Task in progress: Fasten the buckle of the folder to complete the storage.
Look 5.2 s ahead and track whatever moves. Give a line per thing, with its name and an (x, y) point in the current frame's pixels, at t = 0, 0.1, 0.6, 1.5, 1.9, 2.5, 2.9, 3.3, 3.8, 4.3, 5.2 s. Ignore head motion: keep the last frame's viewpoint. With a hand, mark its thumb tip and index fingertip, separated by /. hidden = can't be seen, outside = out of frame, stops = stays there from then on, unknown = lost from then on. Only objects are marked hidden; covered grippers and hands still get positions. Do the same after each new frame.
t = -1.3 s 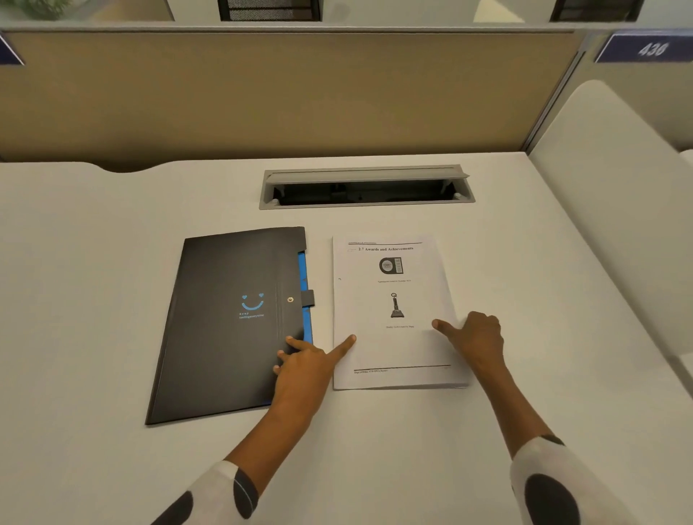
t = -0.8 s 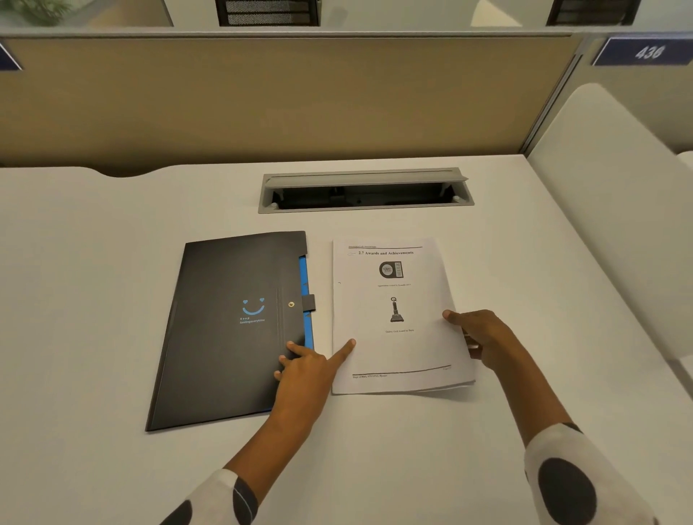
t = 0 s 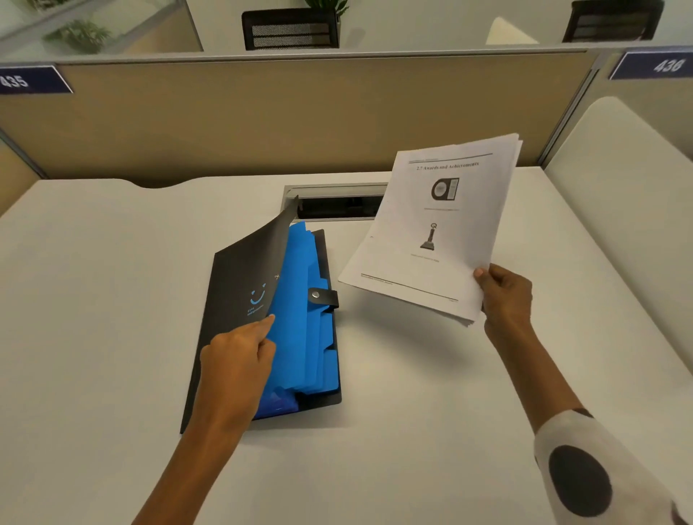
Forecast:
black folder with blue dividers: (263, 319) (266, 319) (267, 323) (303, 328) (304, 331) (329, 331) (328, 328) (329, 327) (327, 330) (247, 294) (217, 237)
stack of printed white papers: (435, 225) (424, 221) (376, 247) (362, 322) hidden hidden hidden hidden hidden hidden hidden
left hand: (261, 337)/(272, 314) (261, 337)/(272, 314) (273, 332)/(279, 310) (338, 333)/(330, 306) (346, 333)/(342, 312) (380, 357)/(366, 331) (342, 389)/(331, 346) (342, 387)/(329, 346) (338, 412)/(326, 364) (227, 378)/(223, 349) (180, 289)/(184, 267)
right hand: (477, 274)/(475, 265) (465, 266)/(461, 259) (424, 278)/(419, 272) (357, 325)/(352, 330) (357, 313)/(356, 330) (405, 299)/(403, 294) (372, 322)/(369, 298) (379, 329)/(370, 299) (365, 411)/(379, 351) (291, 357)/(285, 331) (256, 281)/(247, 258)

